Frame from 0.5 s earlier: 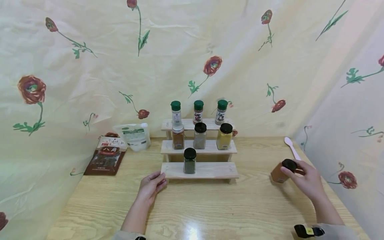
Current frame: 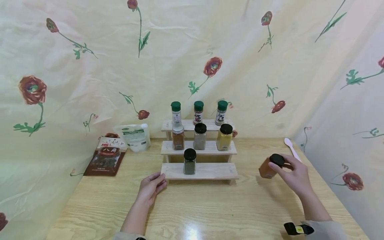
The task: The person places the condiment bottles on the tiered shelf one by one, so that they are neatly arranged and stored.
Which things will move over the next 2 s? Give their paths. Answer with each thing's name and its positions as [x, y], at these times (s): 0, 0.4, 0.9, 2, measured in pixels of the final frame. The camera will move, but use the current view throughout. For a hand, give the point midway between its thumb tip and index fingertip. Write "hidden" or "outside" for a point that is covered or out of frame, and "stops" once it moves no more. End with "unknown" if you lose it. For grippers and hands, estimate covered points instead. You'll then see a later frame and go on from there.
black-capped jar of orange-brown spice: [271, 167] [260, 166] [252, 165] [229, 164]
right hand: [278, 161] [267, 160] [258, 159] [235, 157]

